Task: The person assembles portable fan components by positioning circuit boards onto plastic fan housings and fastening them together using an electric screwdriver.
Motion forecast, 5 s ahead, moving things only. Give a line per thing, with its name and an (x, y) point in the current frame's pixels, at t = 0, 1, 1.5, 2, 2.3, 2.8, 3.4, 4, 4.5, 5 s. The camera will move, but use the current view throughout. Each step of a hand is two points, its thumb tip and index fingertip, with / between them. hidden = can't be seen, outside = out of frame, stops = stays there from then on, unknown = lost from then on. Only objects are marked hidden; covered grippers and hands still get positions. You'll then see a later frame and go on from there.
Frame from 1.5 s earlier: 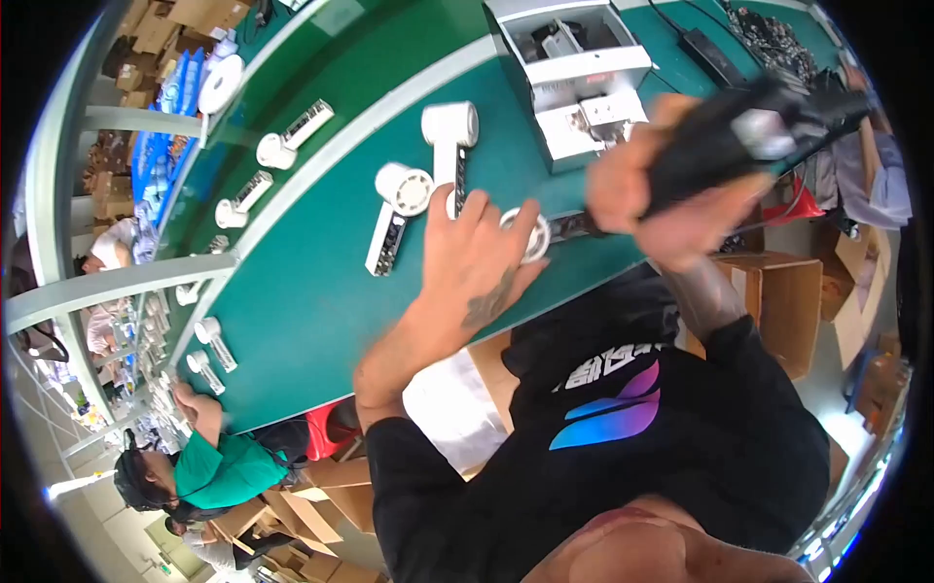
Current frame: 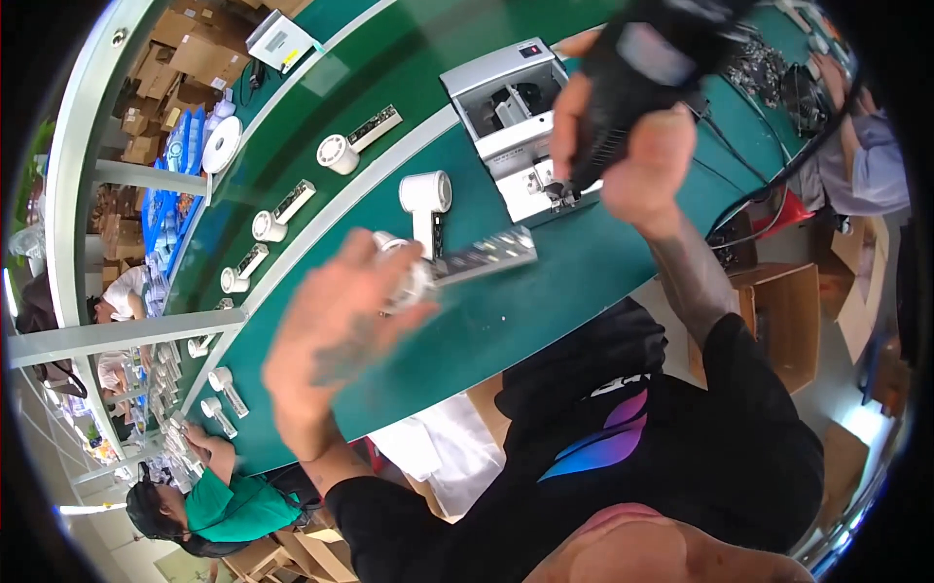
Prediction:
black electric screwdriver: (635, 80) (621, 153) (634, 178) (582, 106) (629, 161) (635, 194) (647, 223) (714, 181) (568, 145) (514, 180)
white handheld fan housing: (445, 267) (530, 278) (525, 280) (526, 282) (526, 280) (527, 283) (526, 285) (543, 270) (533, 281) (522, 284)
left hand: (418, 312)/(416, 255) (545, 294)/(538, 274) (547, 290)/(541, 268) (548, 291)/(540, 269) (533, 294)/(538, 269) (535, 295)/(542, 269) (547, 296)/(540, 269) (558, 287)/(550, 263) (512, 318)/(484, 263) (517, 317)/(487, 267)
right hand: (687, 123)/(558, 45) (652, 187)/(575, 129) (650, 235)/(577, 163) (612, 121)/(541, 90) (670, 196)/(578, 121) (658, 249)/(583, 161) (663, 297)/(591, 178) (813, 238)/(688, 137) (585, 179)/(519, 115) (522, 240)/(469, 170)

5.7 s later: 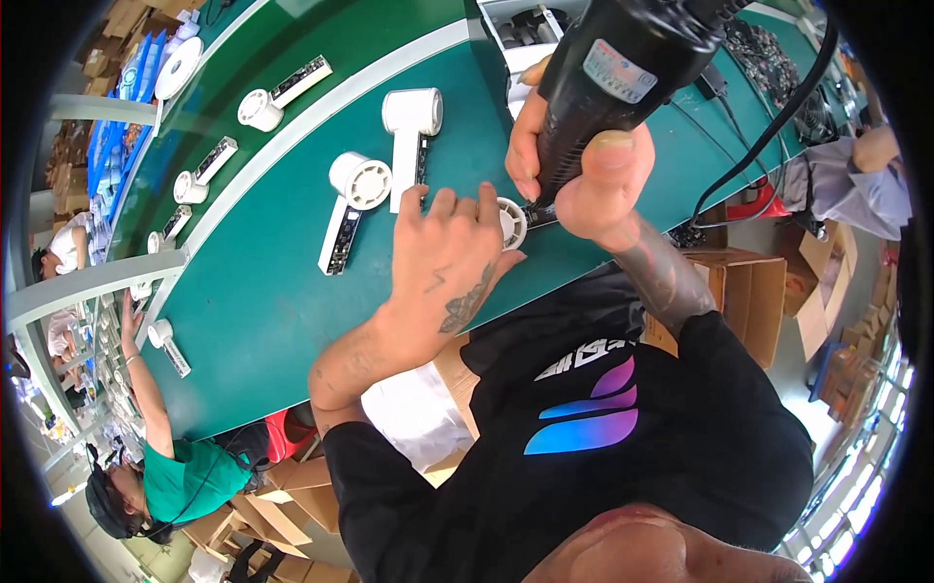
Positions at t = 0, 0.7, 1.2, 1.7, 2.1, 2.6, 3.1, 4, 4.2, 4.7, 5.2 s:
black electric screwdriver: (610, 85) (769, 123) (680, 75) (640, 115) (648, 144) (633, 155) (693, 183) (455, 197) (448, 180) (628, 175) (620, 188)
white handheld fan housing: (522, 220) (537, 216) (535, 215) (522, 221) (518, 223) (515, 220) (345, 75) (314, 72) stops
left hand: (511, 258)/(485, 196) (508, 259)/(481, 201) (505, 257)/(480, 198) (512, 257)/(484, 209) (514, 258)/(484, 214) (512, 252)/(482, 217) (327, 104)/(293, 77) (354, 233)/(330, 208) (358, 233)/(335, 207) (471, 318)/(461, 318) (540, 310)/(540, 312)
right hand: (632, 153)/(522, 74) (855, 233)/(725, 88) (713, 117)/(604, 35) (668, 181)/(548, 83) (650, 236)/(540, 111) (631, 249)/(528, 122) (723, 158)/(690, 144) (421, 216)/(373, 170) (417, 197)/(377, 149) (648, 182)/(583, 167) (640, 203)/(583, 190)

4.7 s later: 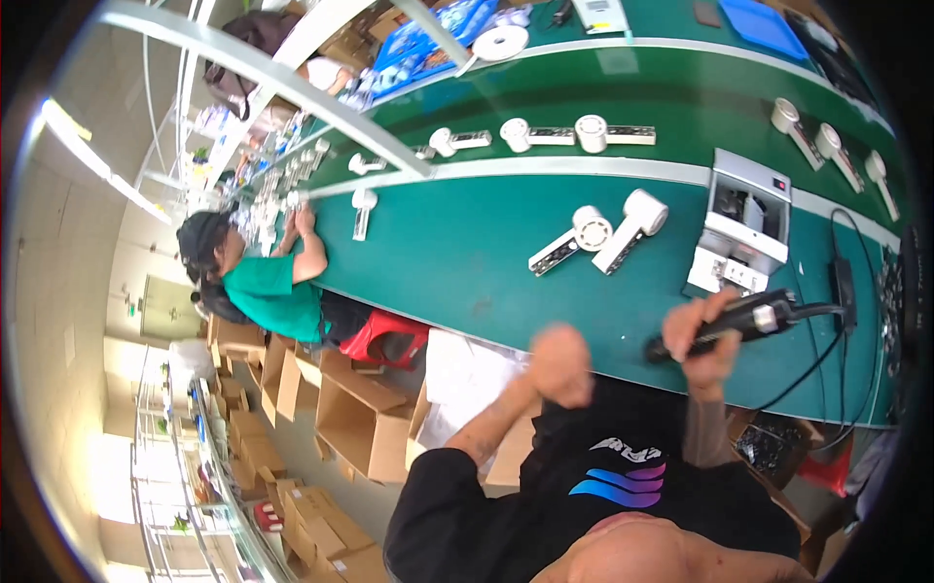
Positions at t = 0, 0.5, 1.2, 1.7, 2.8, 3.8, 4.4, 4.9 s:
black electric screwdriver: (725, 325) (725, 342) (738, 372) (805, 377) hidden hidden outside hidden
left hand: (580, 363)/(575, 358) (621, 411)/(620, 414) (617, 428)/(629, 419) (568, 425)/(594, 417) outside outside outside outside
right hand: (732, 334)/(706, 306) (728, 357)/(705, 331) (685, 424)/(687, 410) (775, 408)/(776, 318) unknown

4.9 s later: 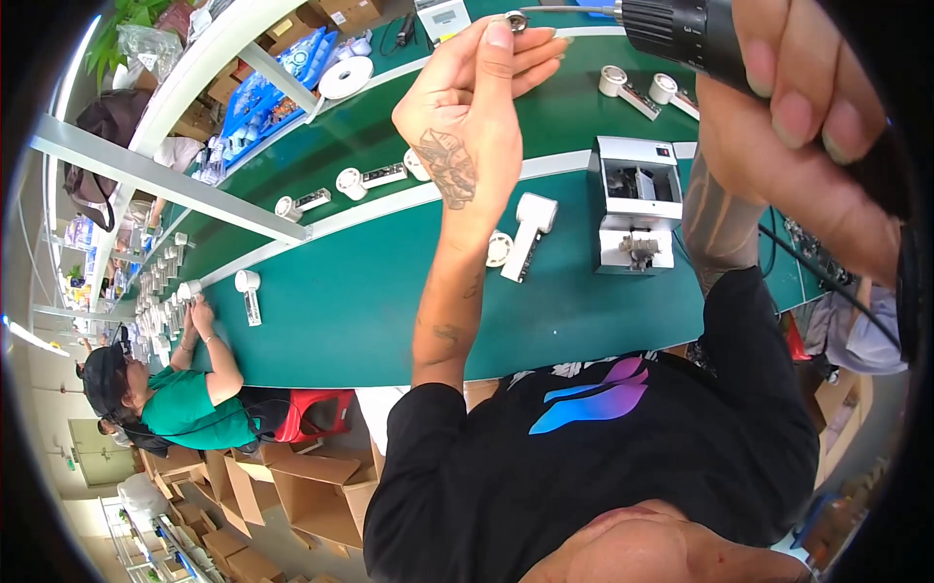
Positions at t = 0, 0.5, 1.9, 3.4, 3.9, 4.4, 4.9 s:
black electric screwdriver: (744, 51) (750, 142) (803, 260) (777, 317) (757, 306) (716, 304) (715, 304)
white handheld fan housing: (628, 90) (628, 90) (628, 90) (628, 90) (628, 90) (628, 90) (599, 105)
small metal magnet ring: (515, 22) (528, 41) (588, 139) hidden hidden hidden hidden
left hand: (501, 25)/(514, 17) (513, 51)/(525, 36) (593, 159)/(600, 89) outside outside (594, 81)/(603, 69) (591, 108)/(604, 100)

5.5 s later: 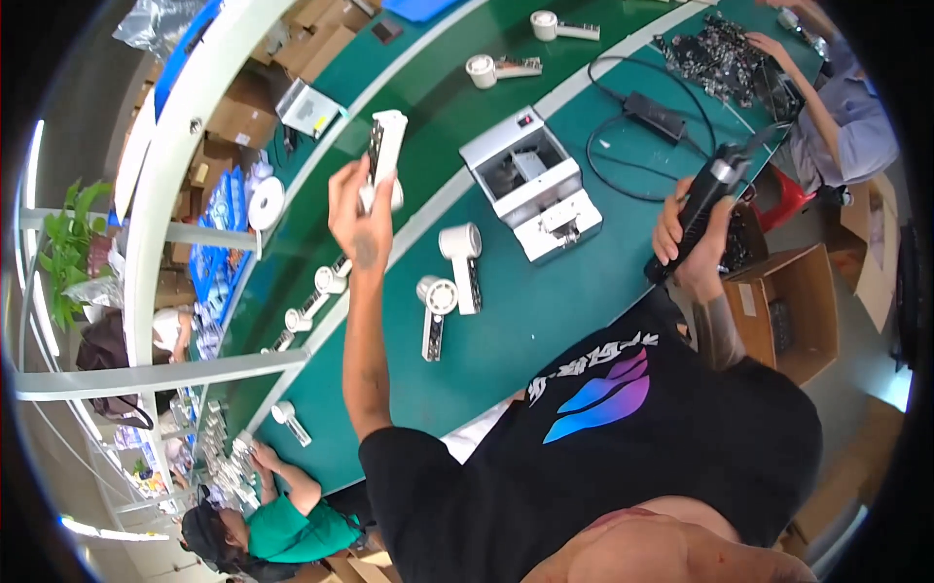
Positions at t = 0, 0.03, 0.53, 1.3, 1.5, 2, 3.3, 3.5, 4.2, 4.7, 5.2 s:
black electric screwdriver: (696, 213) (700, 209) (535, 156) (665, 95) (669, 121) (676, 153) (566, 184) (565, 188) (586, 210) (533, 190) (590, 194)
white handheld fan housing: (384, 160) (390, 181) (545, 292) (540, 293) (539, 293) (521, 307) (536, 293) (536, 292) (536, 290) (540, 280) (540, 278)
left hand: (395, 176)/(381, 159) (395, 202)/(377, 184) (535, 314)/(543, 288) (543, 307)/(545, 287) (550, 296)/(536, 269) (342, 420)/(321, 405) (553, 297)/(546, 284) (553, 297)/(546, 284) (553, 295)/(547, 283) (557, 288)/(549, 273) (555, 288)/(546, 273)
right hand: (727, 201)/(673, 184) (745, 208)/(677, 182) (507, 185)/(492, 159) (730, 98)/(680, 48) (773, 124)/(676, 92) (753, 117)/(683, 95) (554, 197)/(536, 173) (553, 201)/(536, 176) (600, 239)/(557, 188) (507, 198)/(512, 182) (598, 206)/(560, 169)

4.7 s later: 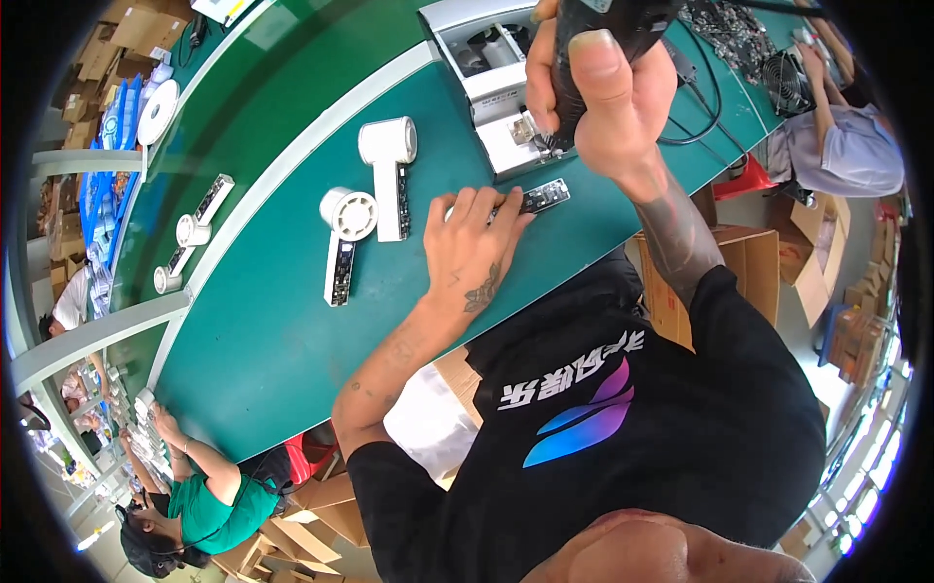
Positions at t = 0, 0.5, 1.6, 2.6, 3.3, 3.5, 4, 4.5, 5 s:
black electric screwdriver: (598, 51) (665, 97) (662, 107) (587, 67) (510, 79) (505, 78) (505, 77) (614, 43) (611, 57)
white handheld fan housing: (517, 204) (517, 201) (514, 197) (496, 203) (490, 202) (491, 199) (487, 200) (502, 191) (501, 190)
left hand: (522, 219)/(518, 196) (521, 218)/(513, 196) (521, 217)/(516, 194) (491, 247)/(459, 193) (488, 244)/(456, 195) (487, 243)/(456, 193) (489, 245)/(458, 193) (488, 237)/(456, 188) (489, 234)/(457, 185)
right hand: (570, 40)/(542, 37) (701, 116)/(605, 53) (681, 132)/(605, 84) (608, 39)/(532, 51) (487, 82)/(455, 68) (485, 75)/(452, 60) (462, 149)/(437, 67) outside (680, 27)/(569, 62)

